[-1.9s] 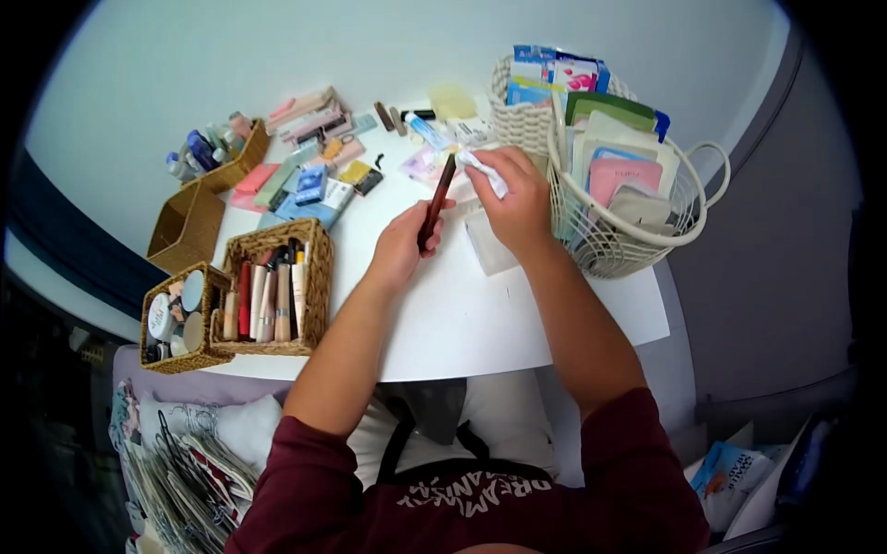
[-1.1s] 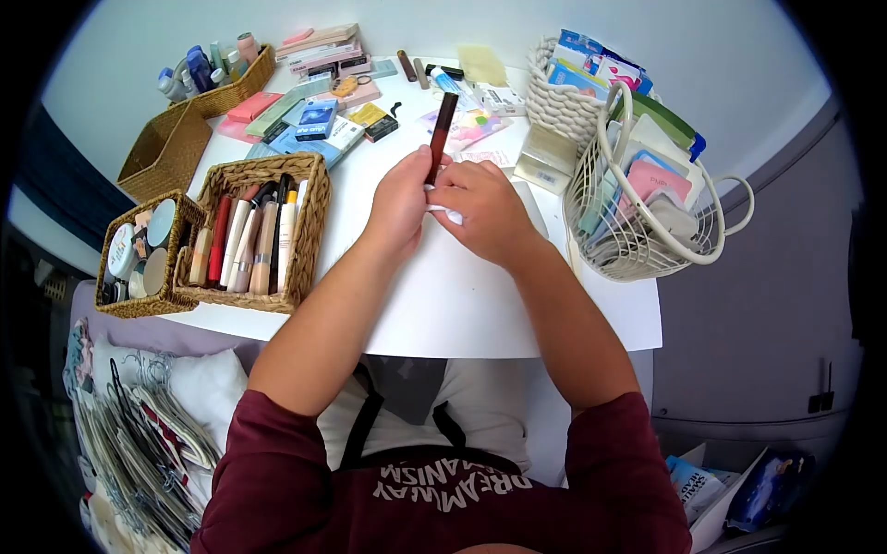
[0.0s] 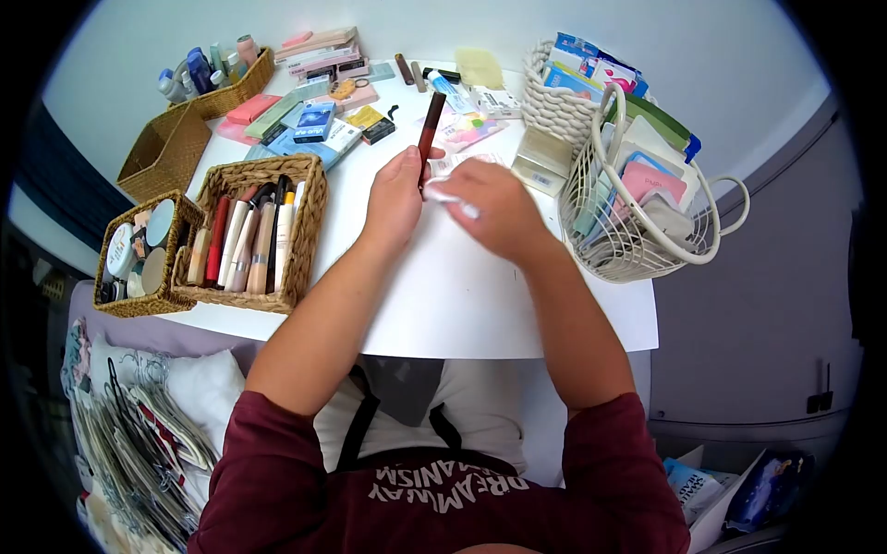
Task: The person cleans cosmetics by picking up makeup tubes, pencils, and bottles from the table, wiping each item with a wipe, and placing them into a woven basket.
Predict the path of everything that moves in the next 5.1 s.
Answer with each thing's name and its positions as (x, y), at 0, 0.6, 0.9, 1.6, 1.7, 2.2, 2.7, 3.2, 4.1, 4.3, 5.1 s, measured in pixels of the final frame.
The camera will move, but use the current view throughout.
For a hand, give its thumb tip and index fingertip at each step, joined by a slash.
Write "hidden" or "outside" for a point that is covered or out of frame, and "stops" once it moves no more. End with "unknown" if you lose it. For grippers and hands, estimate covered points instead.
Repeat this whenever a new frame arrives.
dark red lip gloss tube: (428, 136) (450, 148) (416, 142) (462, 148) (455, 150) (457, 168) (451, 165) (416, 151) (260, 159) (261, 200) hidden
crumpled white wipe: (450, 199) (444, 193) (470, 181) (459, 181) (463, 192) (499, 164) (495, 162) (477, 179) (389, 189) (327, 209) (448, 57)
left hand: (413, 147)/(440, 154) (419, 148)/(450, 157) (430, 155)/(441, 154) (454, 180)/(463, 153) (446, 171)/(461, 151) (446, 177)/(449, 157) (440, 176)/(441, 158) (400, 139)/(430, 146) (272, 187)/(272, 142) (260, 224)/(261, 176) (341, 81)/(344, 54)
right hand: (451, 206)/(439, 195) (444, 201)/(433, 181) (467, 186)/(457, 165) (460, 191)/(447, 172) (457, 198)/(444, 182) (483, 170)/(484, 144) (477, 169)/(482, 148) (463, 182)/(469, 161) (373, 199)/(379, 180) (305, 217)/(311, 193) (429, 57)/(443, 48)

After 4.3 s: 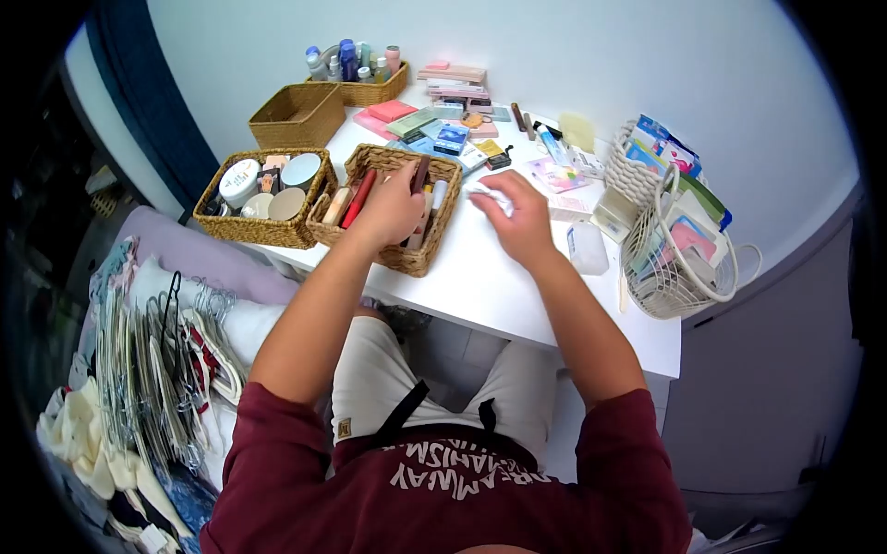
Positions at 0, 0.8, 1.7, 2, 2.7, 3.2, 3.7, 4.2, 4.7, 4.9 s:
brown cosmetic tube with gold ends: (518, 116) (518, 116) (533, 103) (538, 97) (543, 202) (554, 207) (533, 189) (557, 203) (552, 186) (567, 209)
crumpled white wipe: (491, 198) (579, 125) (577, 116) (596, 127) (591, 197) (574, 202) (546, 230) (575, 204) (587, 203) (597, 197)
left hand: (416, 197)/(421, 163) (497, 117)/(499, 97) (519, 126)/(519, 126) (538, 87)/(533, 86) (545, 176)/(561, 186) (547, 177)/(567, 196) (532, 174)/(546, 179) (549, 184)/(567, 204) (553, 184)/(558, 189) (559, 185)/(577, 217)
right hand: (474, 198)/(481, 184) (569, 122)/(576, 118) (569, 112)/(574, 109) (586, 124)/(591, 120) (584, 196)/(590, 187) (568, 204)/(570, 193) (545, 236)/(541, 226) (568, 206)/(570, 193) (580, 201)/(583, 190) (588, 195)/(595, 186)

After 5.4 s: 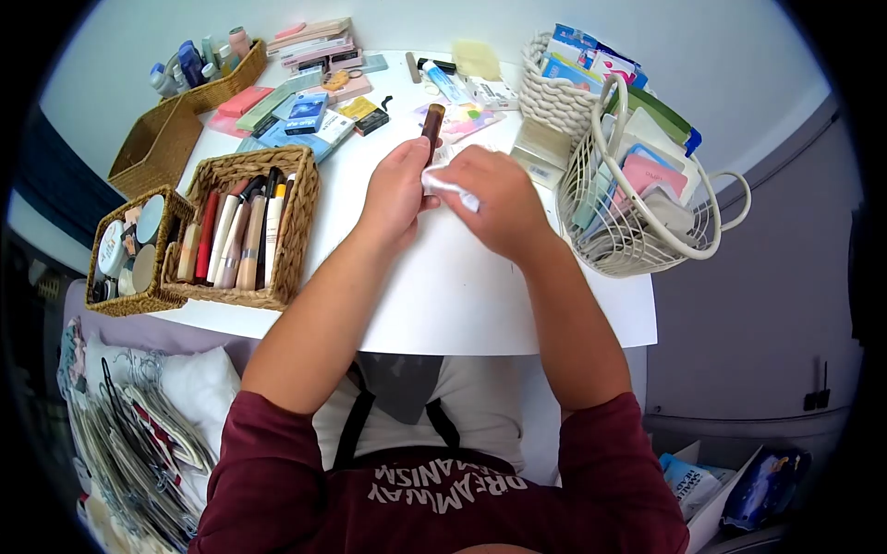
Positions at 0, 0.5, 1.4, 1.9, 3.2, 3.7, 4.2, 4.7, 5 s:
brown cosmetic tube with gold ends: (428, 145) (443, 150) (432, 142) (455, 170) (459, 145) (417, 137) (425, 144) (315, 160) (179, 203)
crumpled white wipe: (450, 188) (446, 181) (443, 203) (494, 149) (516, 138) (491, 158) (501, 150) (388, 179) (256, 226)
left hand: (423, 144)/(442, 148) (419, 139)/(450, 149) (412, 134)/(448, 138) (443, 141)/(474, 166) (440, 159)/(442, 135) (397, 121)/(425, 131) (405, 126)/(434, 135) (312, 172)/(315, 148) (170, 226)/(171, 202)
right hand: (446, 196)/(439, 177) (441, 188)/(435, 170) (434, 206)/(424, 188) (482, 152)/(482, 131) (495, 137)/(499, 127) (466, 164)/(480, 147) (478, 150)/(492, 141) (367, 193)/(379, 176) (240, 243)/(251, 223)

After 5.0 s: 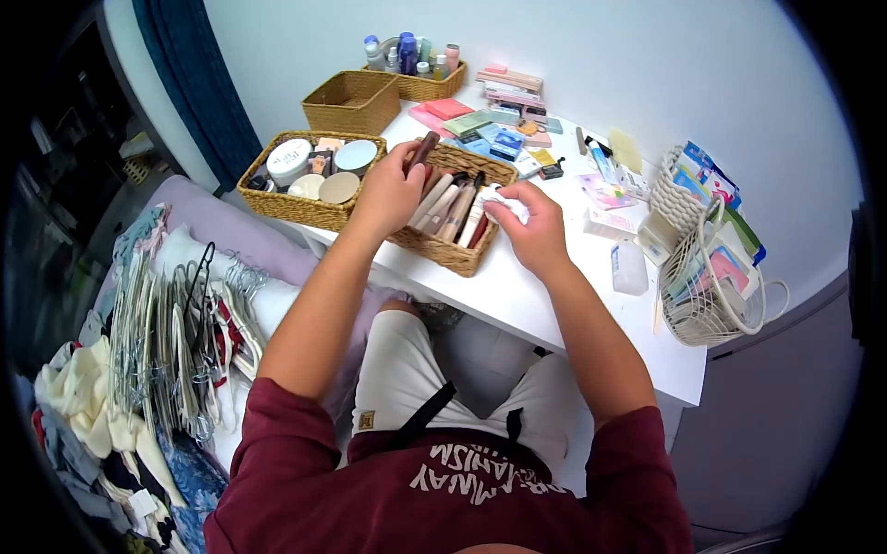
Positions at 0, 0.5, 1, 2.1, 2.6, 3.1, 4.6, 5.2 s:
brown cosmetic tube with gold ends: (419, 157) (427, 186) hidden (411, 183) stops
blue and white squeeze tube: (600, 159) (600, 159) (600, 159) hidden (604, 194) (610, 207) (606, 198) (625, 231)
crumpled white wipe: (503, 202) (513, 215) (612, 210) (664, 210) (649, 211) (622, 230) (615, 227) (656, 220)
left hand: (420, 167)/(418, 152) (429, 201)/(420, 184) (526, 183)/(520, 164) (606, 152)/(606, 145) (598, 188)/(614, 200) (599, 196)/(613, 210) (596, 186)/(612, 192) (625, 221)/(627, 232)
right hand: (488, 207)/(498, 199) (499, 217)/(508, 210) (599, 202)/(607, 199) (659, 205)/(666, 202) (642, 209)/(648, 202) (613, 230)/(618, 214) (605, 228)/(614, 218) (651, 218)/(658, 208)

